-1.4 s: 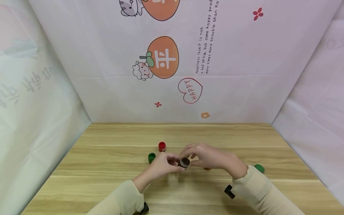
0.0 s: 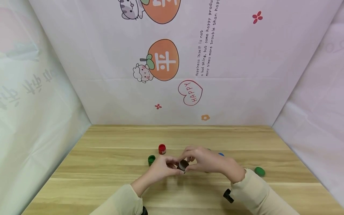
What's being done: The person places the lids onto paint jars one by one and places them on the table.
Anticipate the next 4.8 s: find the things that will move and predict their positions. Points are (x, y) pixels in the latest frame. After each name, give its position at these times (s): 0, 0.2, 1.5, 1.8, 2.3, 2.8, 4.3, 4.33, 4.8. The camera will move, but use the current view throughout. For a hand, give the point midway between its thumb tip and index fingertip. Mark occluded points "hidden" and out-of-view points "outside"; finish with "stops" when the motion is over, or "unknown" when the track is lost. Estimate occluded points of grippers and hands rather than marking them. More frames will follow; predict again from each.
dark brown paint jar: (182, 168) (182, 168) (183, 169) (183, 168) (182, 167) (182, 164) (207, 164) (208, 164) (221, 165)
dark brown lid: (184, 164) (184, 164) (186, 165) (185, 165) (184, 164) (184, 162) (210, 161) (211, 161) (224, 162)
left hand: (186, 168) (186, 167) (188, 168) (188, 168) (186, 166) (186, 164) (159, 154) (158, 154) (153, 156)
right hand: (185, 168) (186, 167) (187, 169) (187, 169) (185, 167) (185, 164) (208, 163) (209, 163) (222, 165)

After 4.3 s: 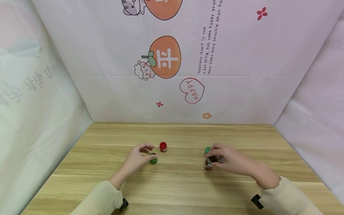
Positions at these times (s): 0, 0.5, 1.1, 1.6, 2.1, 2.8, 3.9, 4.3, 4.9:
dark brown paint jar: (210, 162) (223, 164) (224, 170) stops
dark brown lid: (213, 159) (225, 161) (225, 167) stops
dark green paint jar: (153, 159) (153, 159) (154, 158) (154, 158) (153, 155) (153, 157) (160, 158) (163, 159) (168, 161)
dark green lid: (262, 171) (262, 171) (262, 171) (262, 171) (262, 171) (262, 171) (261, 170) (259, 168) (249, 161)
left hand: (159, 152) (154, 154) (157, 158) (159, 160) (159, 157) (159, 157) (165, 160) (168, 161) (172, 163)
right hand: (211, 162) (224, 163) (225, 170) (225, 169) (229, 159) (253, 165) (262, 172) (260, 169) (249, 162)

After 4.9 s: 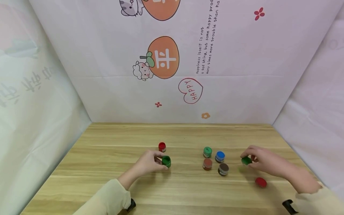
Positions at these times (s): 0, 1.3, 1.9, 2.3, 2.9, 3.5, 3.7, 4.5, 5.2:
dark green paint jar: (166, 161) (177, 161) (180, 163) (181, 164) stops
dark green lid: (247, 161) (206, 151) (189, 156) (185, 159) stops
left hand: (171, 163) (182, 161) (184, 164) (185, 164) (186, 166) stops
right hand: (247, 162) (208, 153) (191, 159) (187, 162) (185, 164) (185, 163) (185, 163) stops

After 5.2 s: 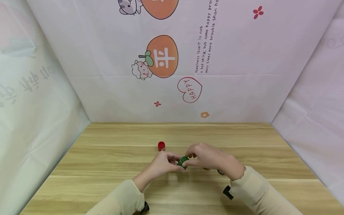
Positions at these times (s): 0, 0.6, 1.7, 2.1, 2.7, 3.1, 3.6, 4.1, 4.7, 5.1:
dark green paint jar: (182, 164) (184, 165) (183, 165) (182, 164) (181, 162) (181, 160) (190, 162) (200, 170) (204, 178) (204, 178)
dark green lid: (184, 160) (186, 161) (185, 161) (185, 161) (184, 159) (184, 157) (193, 158) (202, 166) (206, 174) (206, 174)
left hand: (187, 165) (189, 166) (187, 165) (187, 165) (186, 163) (186, 160) (174, 145) (166, 142) (165, 145) (166, 148)
right hand: (187, 163) (188, 165) (186, 164) (185, 165) (184, 161) (184, 159) (192, 160) (201, 170) (206, 179) (205, 179)

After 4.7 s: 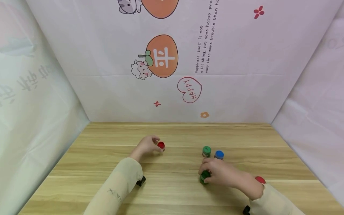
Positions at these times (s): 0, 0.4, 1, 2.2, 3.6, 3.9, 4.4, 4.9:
red paint jar: (161, 146) (161, 146) (158, 143) (168, 150) (171, 157) (172, 158) (176, 159) (181, 161)
red lid: (260, 180) (260, 180) hidden (259, 181) (247, 167) (235, 161) (213, 155) (190, 155)
left hand: (165, 145) (166, 148) (163, 146) (175, 153) (177, 159) (178, 160) (182, 161) (187, 163)
right hand: (205, 179) (204, 180) (207, 174) (257, 183) (247, 169) (235, 164) (213, 158) (190, 159)

